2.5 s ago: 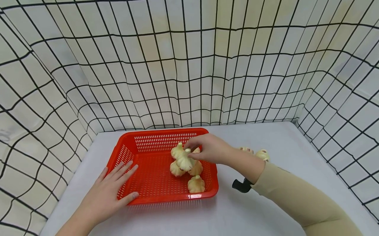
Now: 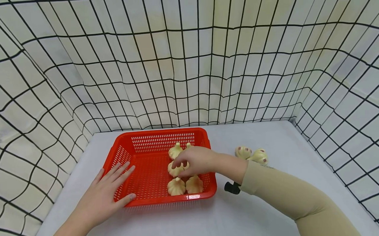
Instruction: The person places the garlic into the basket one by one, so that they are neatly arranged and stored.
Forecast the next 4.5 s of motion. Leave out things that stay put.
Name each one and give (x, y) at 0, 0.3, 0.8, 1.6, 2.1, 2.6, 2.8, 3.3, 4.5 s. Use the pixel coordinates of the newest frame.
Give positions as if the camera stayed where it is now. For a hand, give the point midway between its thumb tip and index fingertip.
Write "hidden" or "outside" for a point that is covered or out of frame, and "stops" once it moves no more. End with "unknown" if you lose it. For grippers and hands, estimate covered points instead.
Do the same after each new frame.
garlic bulb: (259, 157) (259, 157) (259, 157) (259, 157) (259, 156) (257, 156) (258, 156) (260, 157) (256, 168)
right hand: (169, 173) (176, 163) (201, 151) (241, 155) (247, 156) (248, 158) (248, 158) (251, 158) (249, 165)

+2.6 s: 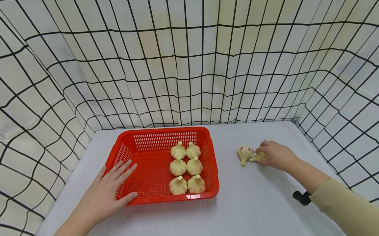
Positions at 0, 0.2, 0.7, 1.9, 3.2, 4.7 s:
garlic bulb: (261, 157) (261, 157) (264, 157) (259, 169) (260, 171) (254, 164)
right hand: (250, 159) (251, 159) (254, 158) (251, 166) (252, 166) (246, 158)

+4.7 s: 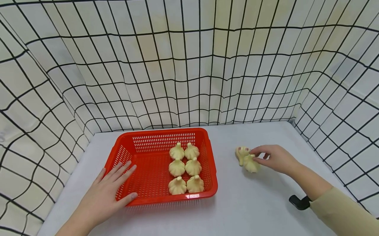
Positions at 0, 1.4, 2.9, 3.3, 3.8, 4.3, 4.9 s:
garlic bulb: (251, 163) (202, 139) (161, 153) stops
right hand: (244, 157) (195, 131) (151, 145) (152, 147) (154, 149) (154, 148) (154, 145)

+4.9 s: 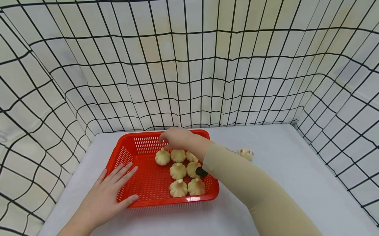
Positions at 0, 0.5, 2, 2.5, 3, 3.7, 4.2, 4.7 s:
garlic bulb: (246, 155) (246, 155) (246, 155) (243, 157) (243, 157) (244, 157) (242, 161) (240, 167)
right hand: (155, 147) (160, 139) (229, 153) (235, 158) (235, 158) (236, 158) (233, 161) (231, 164)

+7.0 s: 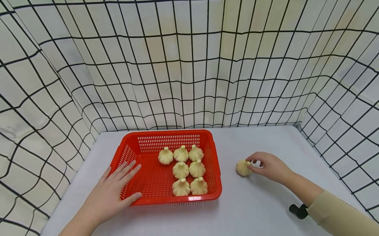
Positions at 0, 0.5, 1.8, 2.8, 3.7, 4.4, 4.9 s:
garlic bulb: (243, 168) (243, 167) (222, 140) (176, 144) (163, 165) (164, 171) (164, 170)
right hand: (239, 165) (238, 161) (217, 134) (168, 136) (153, 158) (157, 164) (156, 161)

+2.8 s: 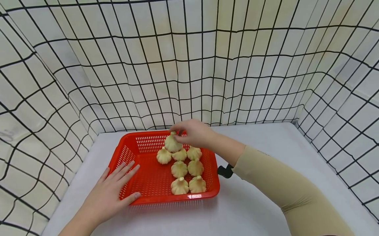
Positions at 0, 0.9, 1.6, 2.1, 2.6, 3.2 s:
garlic bulb: (173, 143) (161, 164) (162, 170) stops
right hand: (165, 135) (151, 158) (155, 163) (154, 161) (156, 153) (182, 145)

